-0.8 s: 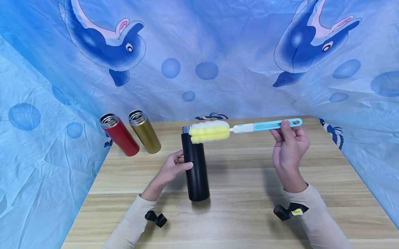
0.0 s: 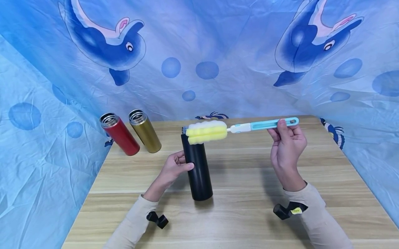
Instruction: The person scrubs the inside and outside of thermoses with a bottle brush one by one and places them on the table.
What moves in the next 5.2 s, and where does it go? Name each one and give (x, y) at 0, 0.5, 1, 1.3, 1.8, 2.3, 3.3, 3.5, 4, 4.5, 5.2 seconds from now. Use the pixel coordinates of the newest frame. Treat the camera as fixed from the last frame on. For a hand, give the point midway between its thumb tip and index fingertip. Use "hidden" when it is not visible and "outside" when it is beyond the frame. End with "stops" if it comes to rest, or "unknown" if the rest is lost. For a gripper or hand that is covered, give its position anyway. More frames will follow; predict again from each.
black thermos: (197, 164) (196, 162) (195, 160) (193, 159) (191, 155) (189, 152) (190, 155) (191, 156) (192, 157) (194, 158) (194, 159)
yellow sponge bottle brush with blue handle: (243, 128) (240, 132) (237, 137) (235, 140) (235, 148) (234, 155) (234, 161) (234, 159) (236, 154) (237, 154) (238, 145)
left hand: (191, 160) (190, 159) (187, 157) (185, 155) (183, 152) (181, 149) (183, 151) (185, 151) (186, 154) stops
right hand: (280, 120) (277, 123) (273, 127) (271, 131) (270, 136) (268, 140) (266, 143) (267, 141) (269, 138) (270, 138) (273, 133)

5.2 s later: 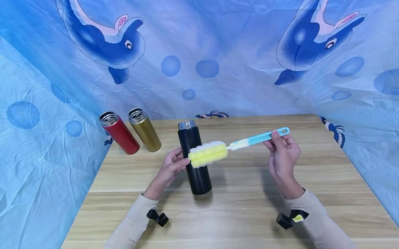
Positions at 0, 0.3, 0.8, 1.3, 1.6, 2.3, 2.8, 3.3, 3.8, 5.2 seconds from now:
black thermos: (195, 158) (195, 160) (196, 162) (196, 164) (196, 164) (197, 163) (195, 162) (193, 159) (191, 156) (185, 148)
yellow sponge bottle brush with blue handle: (239, 145) (238, 141) (238, 134) (239, 127) (239, 125) (238, 131) (237, 136) (235, 140) (234, 144) (231, 161)
left hand: (187, 156) (188, 156) (189, 156) (189, 157) (189, 157) (189, 155) (189, 157) (187, 155) (183, 154) (180, 148)
right hand: (273, 132) (273, 130) (272, 125) (274, 121) (275, 120) (272, 125) (270, 128) (269, 131) (267, 135) (262, 146)

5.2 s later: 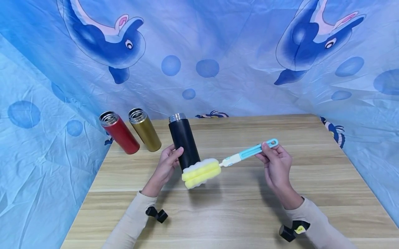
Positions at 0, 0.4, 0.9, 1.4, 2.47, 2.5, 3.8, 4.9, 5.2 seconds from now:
black thermos: (185, 148) (184, 147) (189, 152) (189, 153) (191, 157) (191, 157) (189, 152) (183, 144) (182, 142)
yellow sponge bottle brush with blue handle: (231, 160) (231, 160) (231, 157) (233, 154) (238, 139) (238, 139) (233, 150) (232, 167) (233, 169)
left hand: (180, 148) (180, 149) (181, 152) (182, 151) (184, 153) (185, 153) (182, 152) (175, 142) (174, 141)
right hand: (262, 145) (261, 144) (262, 142) (265, 139) (273, 130) (273, 130) (265, 137) (263, 149) (263, 153)

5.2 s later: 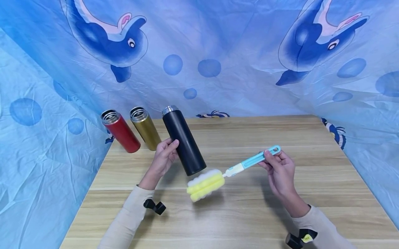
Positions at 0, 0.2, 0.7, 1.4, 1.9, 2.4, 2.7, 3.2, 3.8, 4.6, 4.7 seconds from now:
black thermos: (184, 141) (185, 142) (186, 143) (185, 143) (185, 142) (181, 136) (176, 128) (174, 125) stops
yellow sponge bottle brush with blue handle: (234, 169) (235, 168) (235, 168) (240, 166) (242, 163) (250, 160) (259, 153) (271, 142) (286, 134) (295, 134) (296, 134)
left hand: (175, 140) (175, 140) (177, 141) (176, 142) (179, 142) (175, 137) (173, 132) (170, 128) (168, 129) stops
right hand: (265, 153) (265, 154) (266, 153) (272, 150) (272, 151) (282, 149) (294, 144) (305, 141) (318, 141) (322, 142) (323, 142)

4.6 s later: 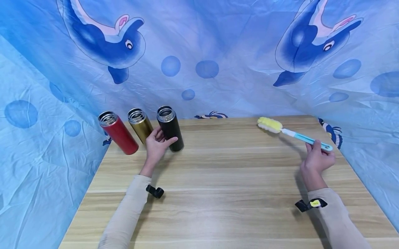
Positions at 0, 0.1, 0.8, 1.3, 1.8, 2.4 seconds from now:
yellow sponge bottle brush with blue handle: (292, 134) (293, 134) (291, 137) (287, 140) (285, 142) (277, 147)
right hand: (319, 142) (320, 142) (317, 149) (311, 153) (302, 157) (287, 166)

